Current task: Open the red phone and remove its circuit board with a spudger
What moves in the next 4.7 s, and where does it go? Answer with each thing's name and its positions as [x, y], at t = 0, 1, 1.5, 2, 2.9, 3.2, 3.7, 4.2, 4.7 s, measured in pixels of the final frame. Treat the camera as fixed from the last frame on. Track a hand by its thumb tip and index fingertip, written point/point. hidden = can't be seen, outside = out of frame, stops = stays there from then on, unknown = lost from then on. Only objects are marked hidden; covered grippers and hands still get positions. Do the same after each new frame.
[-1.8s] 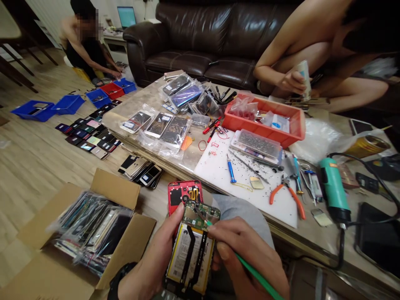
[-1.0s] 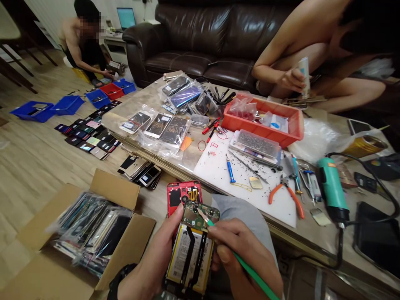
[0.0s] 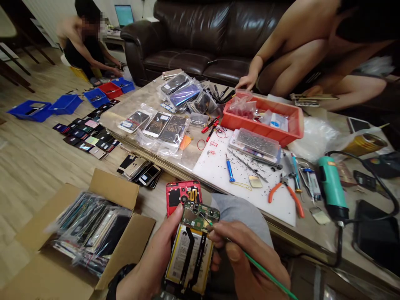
green spudger: [250, 258] [233, 262] [222, 260] [223, 259] [246, 257] [245, 256] [244, 257] [236, 261] [231, 264]
left hand: [185, 206]/[204, 217] [187, 204]/[204, 215] [188, 207]/[202, 222] [186, 207]/[206, 217] [183, 208]/[199, 216] [184, 208]/[199, 215] [184, 207]/[202, 215] [189, 213]/[204, 216] [191, 217]/[198, 219]
right hand: [226, 245]/[217, 230] [217, 247]/[205, 236] [211, 246]/[199, 234] [213, 247]/[200, 236] [225, 242]/[216, 228] [224, 241]/[217, 227] [221, 244]/[212, 230] [219, 246]/[206, 239] [212, 251]/[197, 245]

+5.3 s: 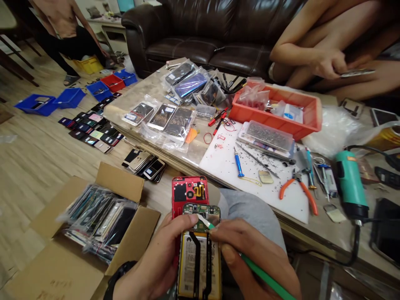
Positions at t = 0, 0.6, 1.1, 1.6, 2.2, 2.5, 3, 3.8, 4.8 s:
red phone back cover: [188, 197] [189, 196] [190, 197] [190, 197] [196, 200] [197, 200] stops
green spudger: [244, 259] [248, 257] [251, 256] [249, 259] [276, 227] [261, 213] [255, 204] [248, 201] [253, 204]
left hand: [202, 216]/[206, 217] [202, 215]/[206, 216] [201, 214]/[203, 215] [201, 214]/[204, 215] [205, 217]/[211, 219] [206, 218]/[216, 213] [208, 220]/[216, 210] stops
right hand: [224, 243]/[210, 239] [225, 241]/[211, 237] [225, 239]/[213, 237] [225, 241]/[211, 238] [250, 211]/[232, 212] [243, 200]/[227, 210] [239, 195]/[224, 208] [239, 191]/[223, 211] [239, 192]/[224, 206]

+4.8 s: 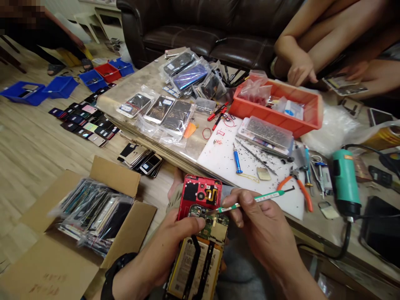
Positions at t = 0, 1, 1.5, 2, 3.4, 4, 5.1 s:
green spudger: [253, 201] [265, 214] [257, 217] [244, 213] [264, 226] [265, 235] [276, 253]
left hand: [207, 219]/[214, 207] [206, 219]/[216, 212] [205, 218]/[218, 212] [206, 219]/[212, 210] [203, 217]/[211, 216] [206, 222]/[216, 219] [206, 221]/[209, 213]
right hand: [239, 189]/[223, 203] [244, 204]/[228, 208] [240, 208]/[227, 210] [241, 201]/[225, 204] [257, 216]/[238, 216] [247, 224]/[233, 220] [244, 235]/[233, 233]

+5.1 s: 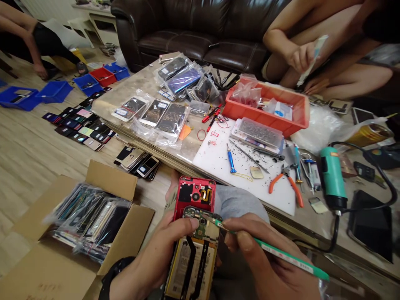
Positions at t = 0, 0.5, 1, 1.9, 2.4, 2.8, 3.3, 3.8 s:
opened phone with exposed battery and circuit board: [194, 254] [191, 252] [193, 253] [216, 279] [238, 289] outside outside outside
red phone back cover: [193, 198] [190, 196] [190, 197] [192, 214] [189, 246] [187, 257] [182, 274] [125, 252]
green spudger: [264, 246] [257, 241] [260, 254] [259, 286] outside outside hidden outside
left hand: [199, 220]/[203, 212] [195, 217]/[209, 224] [197, 219]/[205, 219] [207, 233]/[208, 224] [195, 233]/[212, 214] unknown
right hand: [235, 231]/[224, 229] [228, 228]/[218, 223] [226, 240]/[214, 239] [229, 261]/[224, 245] [245, 263]/[231, 246] [299, 272]/[283, 263] outside/[286, 275] [172, 293]/[181, 269]

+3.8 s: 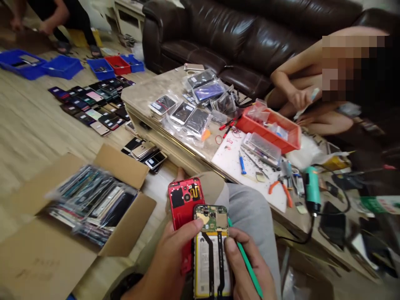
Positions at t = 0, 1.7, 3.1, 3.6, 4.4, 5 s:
opened phone with exposed battery and circuit board: [211, 252] outside outside outside outside outside
red phone back cover: [186, 212] [196, 254] [203, 258] [203, 257] [204, 255] [200, 255]
green spudger: [245, 259] [319, 283] [272, 285] [285, 287] outside [287, 281]
left hand: [205, 217]/[205, 206] [214, 266]/[206, 257] [222, 269]/[212, 259] [222, 280]/[213, 267] [222, 278]/[215, 268] [218, 280]/[208, 267]
right hand: [226, 239]/[219, 232] [299, 255]/[269, 265] [276, 263]/[248, 274] [281, 267]/[257, 281] [270, 288]/[256, 297] [284, 256]/[269, 278]

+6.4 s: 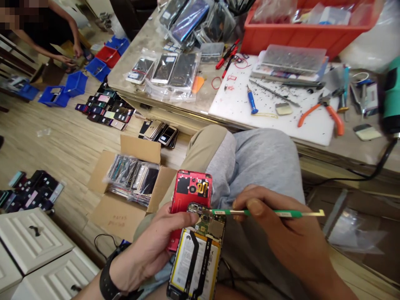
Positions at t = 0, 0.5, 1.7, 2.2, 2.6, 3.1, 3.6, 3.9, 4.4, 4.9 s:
green spudger: [262, 213] [251, 204] [233, 198] [224, 206] [221, 208] [223, 195] [227, 202] [229, 202] [229, 200] [225, 197]
left hand: [203, 217]/[200, 211] [203, 218]/[201, 213] [207, 217]/[206, 209] [206, 219]/[211, 206] [207, 219]/[212, 207] [208, 218]/[209, 213] [210, 220]/[211, 215] [209, 220]/[209, 216] [210, 220]/[212, 210] [210, 219]/[212, 202]
right hand: [243, 195]/[238, 217] [247, 193]/[236, 209] [207, 205]/[204, 208] [205, 210]/[213, 215] [204, 210]/[210, 212] [207, 206]/[212, 211] [211, 208]/[215, 218] [213, 208]/[211, 216] [215, 210]/[214, 215] [217, 208]/[214, 211]

